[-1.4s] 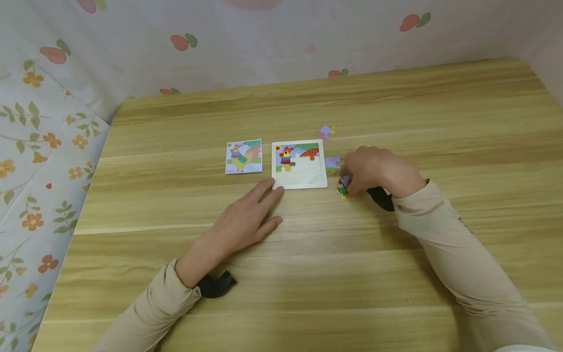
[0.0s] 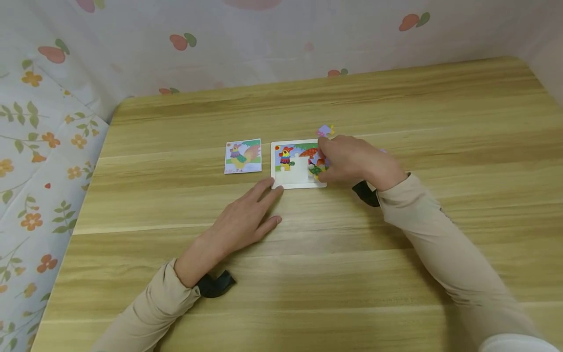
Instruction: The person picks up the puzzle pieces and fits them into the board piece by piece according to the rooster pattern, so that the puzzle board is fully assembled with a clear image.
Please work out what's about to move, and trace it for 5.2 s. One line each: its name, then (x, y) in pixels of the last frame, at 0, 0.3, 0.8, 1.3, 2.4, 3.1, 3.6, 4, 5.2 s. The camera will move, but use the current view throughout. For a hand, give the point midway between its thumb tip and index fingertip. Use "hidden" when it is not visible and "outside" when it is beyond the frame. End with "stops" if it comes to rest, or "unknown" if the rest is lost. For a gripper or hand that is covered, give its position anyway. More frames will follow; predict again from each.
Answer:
green rooster wing puzzle piece: (317, 168) (305, 165) (297, 165) stops
right hand: (327, 167) (316, 165) (309, 162) (307, 162) (299, 160) (302, 160) (302, 162) (302, 157) (365, 145)

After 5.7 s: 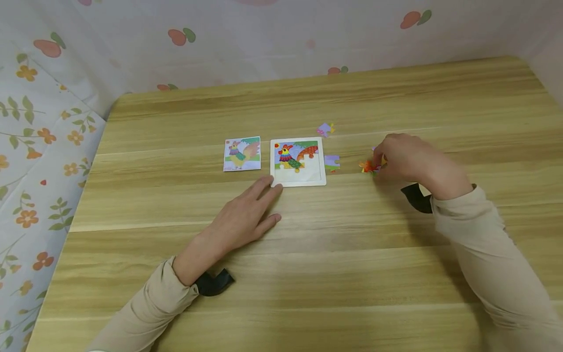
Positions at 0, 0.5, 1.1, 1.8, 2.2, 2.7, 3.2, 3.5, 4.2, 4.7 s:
orange rooster tail puzzle piece: (369, 166) (366, 168) (355, 165) (320, 156) (309, 159) stops
right hand: (382, 172) (380, 174) (371, 166) (336, 156) (324, 159) stops

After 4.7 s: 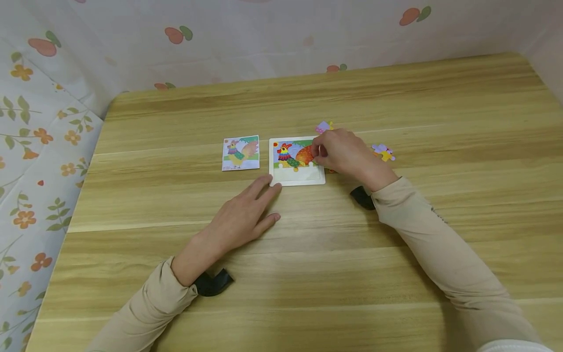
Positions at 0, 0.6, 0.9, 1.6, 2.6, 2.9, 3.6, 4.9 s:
right hand: (320, 159) (330, 151) (343, 146) (368, 136) (359, 150) (353, 156) (344, 139) (336, 130)

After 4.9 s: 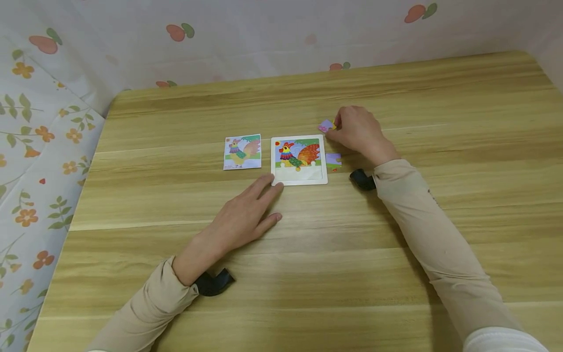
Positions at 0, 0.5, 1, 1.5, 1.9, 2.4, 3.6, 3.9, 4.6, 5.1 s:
lavender and pink corner puzzle piece: (326, 126) (326, 122) (309, 137) (295, 156) (287, 170) (283, 172) stops
right hand: (339, 129) (336, 125) (320, 138) (306, 156) (299, 169) (294, 174) (292, 175) (292, 174) (292, 168) (291, 166)

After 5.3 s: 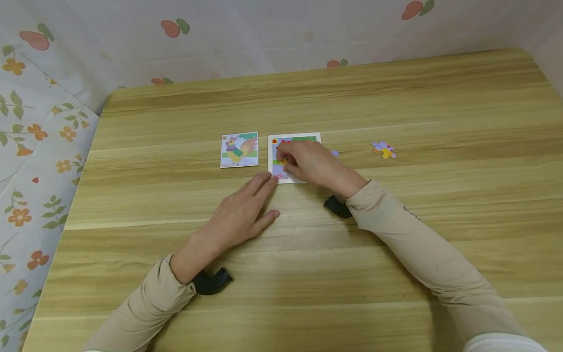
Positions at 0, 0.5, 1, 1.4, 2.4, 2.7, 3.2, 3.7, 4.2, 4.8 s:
right hand: (287, 164) (287, 164) (289, 164) (290, 164) (305, 149) (335, 147) (361, 146) (388, 149) stops

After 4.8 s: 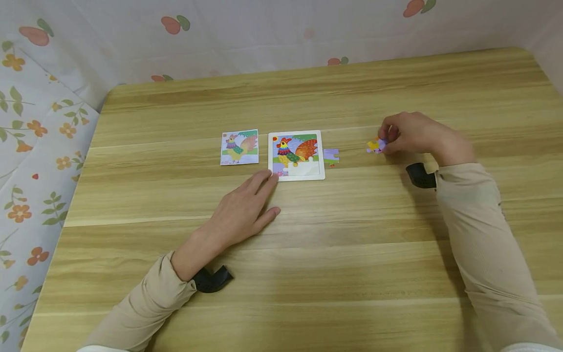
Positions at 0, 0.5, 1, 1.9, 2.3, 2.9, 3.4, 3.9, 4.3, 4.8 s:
yellow and lavender rooster legs puzzle piece: (376, 146) (377, 145) (366, 140) (299, 167) (297, 168) stops
right hand: (386, 145) (386, 143) (377, 142) (309, 168) (308, 169) (303, 169) (303, 169) (304, 167) (305, 164) (310, 155)

